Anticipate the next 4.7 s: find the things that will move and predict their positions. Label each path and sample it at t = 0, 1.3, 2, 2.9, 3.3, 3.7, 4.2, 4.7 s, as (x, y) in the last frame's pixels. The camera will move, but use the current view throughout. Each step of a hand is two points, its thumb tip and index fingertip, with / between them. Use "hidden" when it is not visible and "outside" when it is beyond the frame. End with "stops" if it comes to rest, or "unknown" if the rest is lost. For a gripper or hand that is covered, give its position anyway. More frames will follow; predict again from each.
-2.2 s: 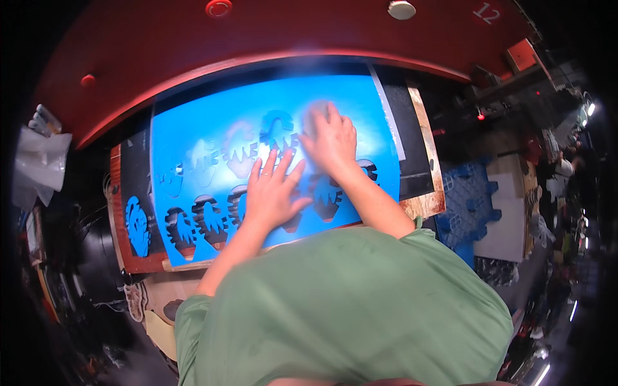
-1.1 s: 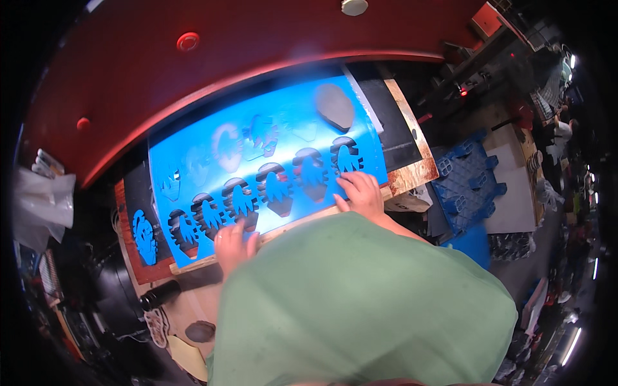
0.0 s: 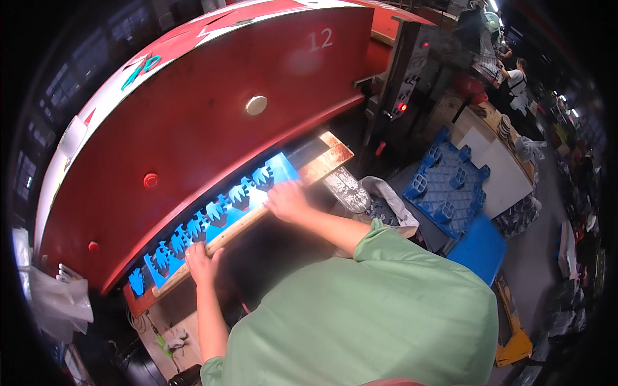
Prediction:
blue sheet with cutouts: (214, 214) (218, 199) (218, 199) (218, 199) (220, 203) stops
metal cutting die: hidden (246, 145) (294, 136) hidden hidden (300, 140) stops
bunch of blue cut-out pieces: hidden hidden hidden hidden hidden (251, 151) (248, 144) (259, 105)
left hand: (220, 252)/(203, 245) (234, 196)/(227, 181) (238, 194)/(229, 182) (281, 178)/(279, 175) (254, 191)/(246, 191) (265, 191)/(251, 191) (254, 182)/(250, 187) (260, 194)/(256, 196)
right hand: (266, 207)/(274, 201) (243, 158)/(245, 142) (289, 126)/(291, 129) (284, 148)/(273, 132) (264, 157)/(250, 153) (264, 161)/(252, 149) (246, 146)/(243, 132) (264, 102)/(259, 108)

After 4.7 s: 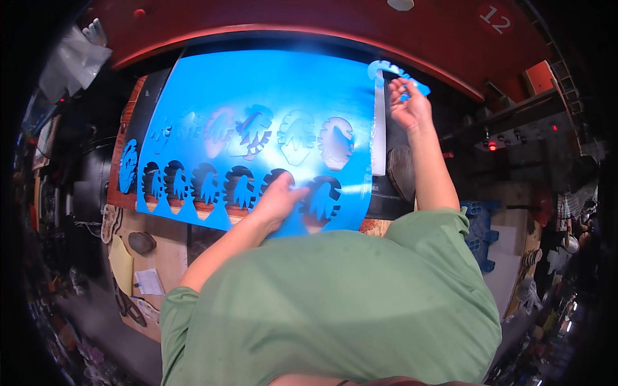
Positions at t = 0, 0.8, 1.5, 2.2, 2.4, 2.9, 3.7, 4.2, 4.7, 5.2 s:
blue sheet with cutouts: (263, 140) (261, 142) (249, 142) (249, 138) (252, 136) (255, 139) (243, 147) (249, 142) stops
bunch of blue cut-out pieces: (398, 76) (303, 146) (308, 109) (332, 85) (345, 84) (348, 62) (279, 101) (301, 82) (340, 57) (251, 72)
left hand: (306, 189)/(302, 183) (304, 190)/(300, 169) (255, 178)/(241, 164) (251, 194)/(250, 195) (257, 190)/(256, 191) (267, 195)/(257, 181) (210, 185)/(206, 167) (195, 155)/(192, 158) (186, 154)/(183, 164) (194, 162)/(188, 163)
right hand: (406, 79)/(394, 79) (298, 164)/(286, 129) (306, 98)/(303, 101) (351, 69)/(344, 72) (369, 72)/(362, 74) (359, 52)/(349, 52) (286, 84)/(293, 84) (326, 61)/(322, 64) (366, 41)/(358, 42) (257, 48)/(258, 53)

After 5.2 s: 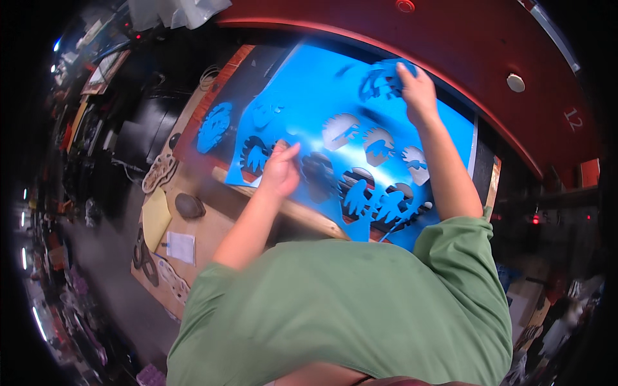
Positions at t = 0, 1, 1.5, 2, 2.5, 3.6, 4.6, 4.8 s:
blue sheet with cutouts: (352, 145) (371, 139) (361, 136) (358, 138) (361, 135) (366, 127) stops
bunch of blue cut-out pieces: (385, 80) (328, 91) (322, 32) (268, 86) (310, 61) (385, 46) (287, 80) (289, 82)
left hand: (296, 144)/(288, 143) (300, 163)/(299, 156) (266, 167)/(275, 157) (235, 139)/(236, 136) (237, 138)/(246, 130) (231, 133)/(243, 117) (286, 95)/(286, 72) (292, 98)/(290, 74)
right hand: (400, 61)/(396, 65) (345, 76)/(352, 76) (336, 38)/(339, 29) (282, 74)/(287, 72) (327, 54)/(331, 53) (395, 40)/(389, 43) (290, 79)/(298, 56) (283, 86)/(294, 59)

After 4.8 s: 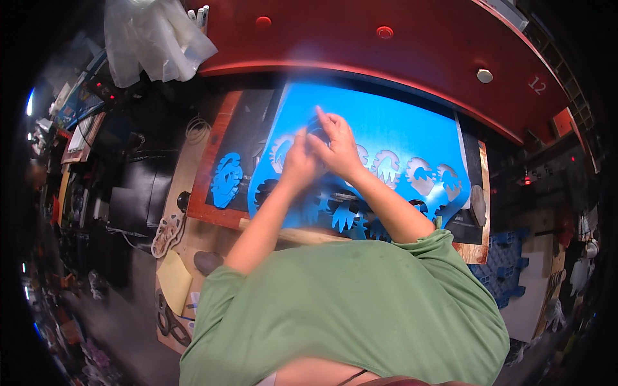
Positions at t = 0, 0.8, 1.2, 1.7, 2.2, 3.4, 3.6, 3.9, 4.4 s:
bunch of blue cut-out pieces: (315, 131) (314, 139) (310, 146) (258, 168) (221, 189) (221, 202) (223, 201) (224, 203) (213, 203)
stack of blue cut-out pieces: (226, 179) (226, 179) (226, 179) (226, 179) (230, 187) (230, 199) (232, 198) (233, 200) (223, 199)
left hand: (320, 144)/(310, 125) (311, 140)/(303, 131) (315, 152)/(306, 133) (234, 164)/(241, 155) (224, 210)/(217, 204) (223, 209)/(208, 202) (224, 211)/(205, 202) (228, 212)/(210, 203) (216, 210)/(204, 207)
right hand: (313, 135)/(316, 112) (319, 139)/(319, 119) (307, 151)/(310, 126) (249, 156)/(253, 154) (228, 198)/(212, 184) (225, 194)/(211, 179) (232, 193)/(215, 180) (230, 196)/(214, 183) (221, 199)/(208, 182)

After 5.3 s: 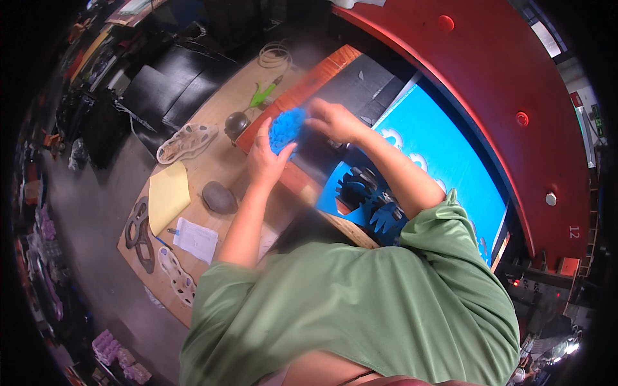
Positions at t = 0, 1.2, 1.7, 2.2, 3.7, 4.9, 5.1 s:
bunch of blue cut-out pieces: (287, 130) (291, 131) (288, 141) (290, 130) (302, 136) stops
stack of blue cut-out pieces: (287, 130) (290, 132) (288, 142) (290, 130) (300, 138) stops
left hand: (294, 144)/(268, 118) (293, 149)/(272, 122) (292, 147)/(282, 133) (297, 138)/(277, 120) (280, 142)/(280, 130) (269, 138)/(274, 134) (266, 140)/(268, 134)
right hand: (308, 124)/(309, 115) (314, 126)/(308, 113) (307, 145)/(293, 120) (301, 143)/(298, 111) (311, 136)/(309, 118) (317, 129)/(317, 104) (316, 131)/(312, 106)

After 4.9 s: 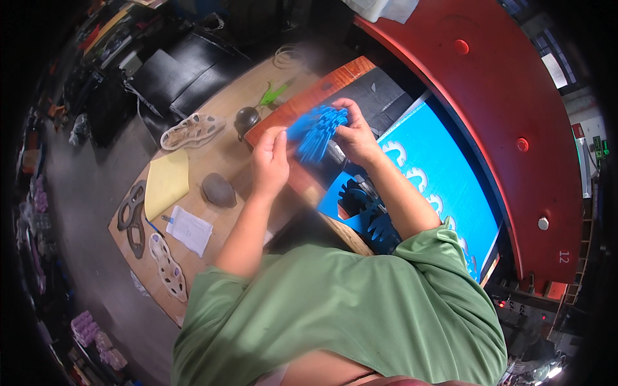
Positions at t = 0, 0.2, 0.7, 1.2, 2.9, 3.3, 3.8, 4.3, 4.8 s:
bunch of blue cut-out pieces: (317, 131) (314, 132) (313, 129) (317, 122) (316, 131) (309, 132) (307, 126) stops
stack of blue cut-out pieces: (317, 131) (314, 132) (313, 129) (317, 122) (316, 131) (309, 132) (307, 126) stops
left hand: (282, 133)/(286, 129) (280, 134)/(282, 128) (278, 132)/(282, 126) (291, 131)/(295, 120) (312, 144)/(301, 126) (307, 146)/(294, 124) (303, 143)/(292, 124) stops
right hand: (329, 130)/(332, 106) (327, 132)/(326, 107) (325, 130)/(328, 106) (331, 127)/(327, 104) (324, 134)/(327, 110) (317, 143)/(316, 106) (324, 128)/(324, 117) (333, 138)/(326, 130) (334, 140)/(330, 132)

